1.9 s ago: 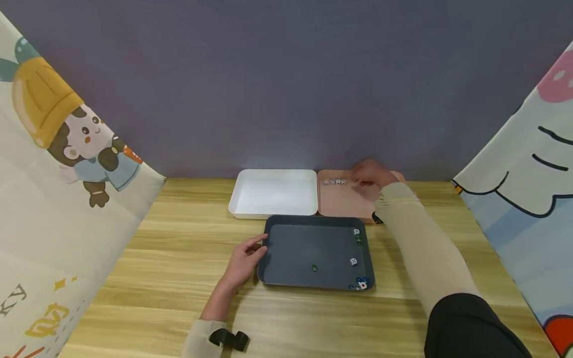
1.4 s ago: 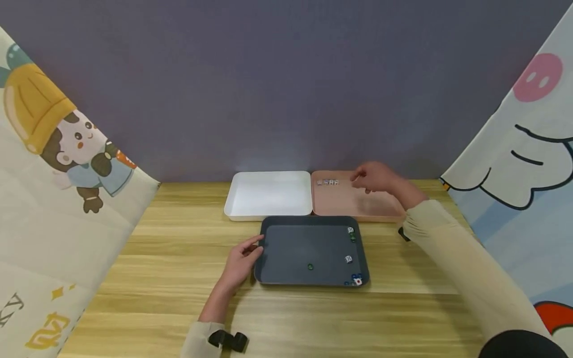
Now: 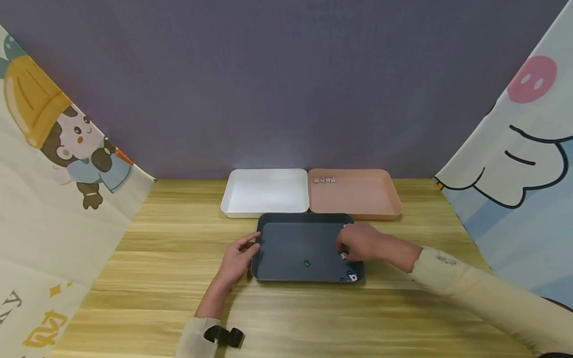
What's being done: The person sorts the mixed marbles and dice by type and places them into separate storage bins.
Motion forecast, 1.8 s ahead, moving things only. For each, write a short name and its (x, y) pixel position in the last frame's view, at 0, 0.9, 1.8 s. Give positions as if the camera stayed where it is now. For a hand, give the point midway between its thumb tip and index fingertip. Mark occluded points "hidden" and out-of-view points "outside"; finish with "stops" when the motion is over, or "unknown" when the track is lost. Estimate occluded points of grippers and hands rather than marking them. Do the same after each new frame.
small white die: (344, 255) (339, 246) (316, 228)
right hand: (347, 260) (341, 252) (317, 232)

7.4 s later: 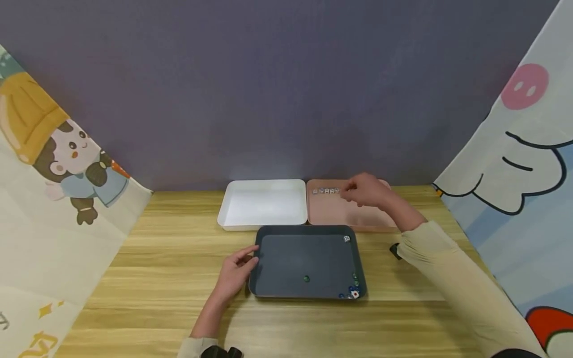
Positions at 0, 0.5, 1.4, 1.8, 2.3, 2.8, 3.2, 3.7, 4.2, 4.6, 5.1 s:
small white die: (346, 238) (346, 238) (346, 238) (343, 239) (338, 241) (334, 243) (328, 244) (321, 242) (317, 245) (315, 249) (320, 239)
right hand: (344, 195) (345, 225) (348, 238) (350, 234) (347, 238) (341, 245) (333, 248) (325, 248) (322, 251) (318, 256) (325, 246)

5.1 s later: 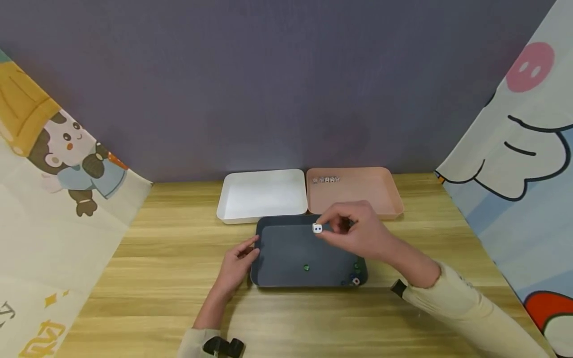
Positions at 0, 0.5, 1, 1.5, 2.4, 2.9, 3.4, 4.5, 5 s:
small white die: (317, 228) (337, 185) (343, 161) (341, 157) (344, 171) (341, 176) stops
right hand: (322, 235) (339, 189) (345, 164) (345, 160) (356, 177) (353, 182) unknown

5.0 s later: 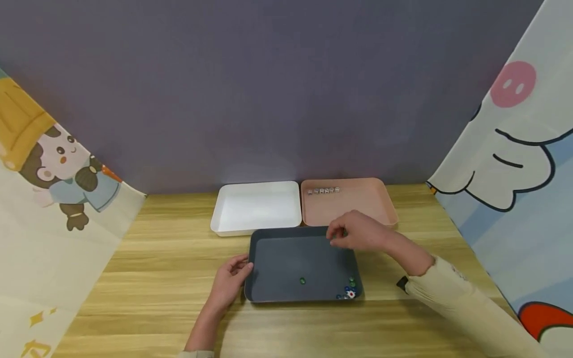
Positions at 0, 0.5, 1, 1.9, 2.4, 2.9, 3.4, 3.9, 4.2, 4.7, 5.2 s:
small white die: (351, 294) (351, 294) (350, 294) (338, 280) (330, 277) (315, 269) (300, 256) (307, 250) (307, 250) (306, 246) (314, 212)
right hand: (334, 245) (348, 292) (355, 293) (343, 280) (334, 281) (320, 273) (303, 263) (310, 256) (311, 257) (310, 253) (317, 218)

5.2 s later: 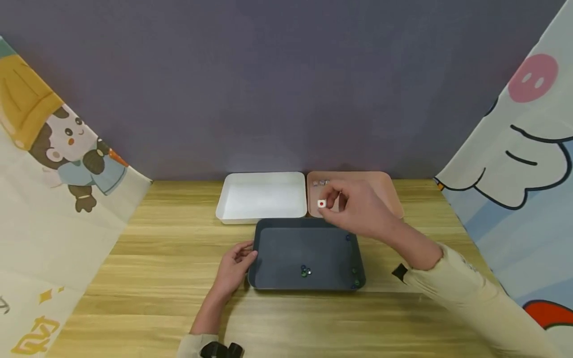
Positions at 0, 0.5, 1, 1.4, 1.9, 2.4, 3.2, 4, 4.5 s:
small white die: (321, 204) (340, 170) (344, 164) (348, 179) stops
right hand: (325, 209) (342, 174) (348, 167) (362, 177) (363, 184) (360, 188) (359, 176) (374, 214) (362, 235)

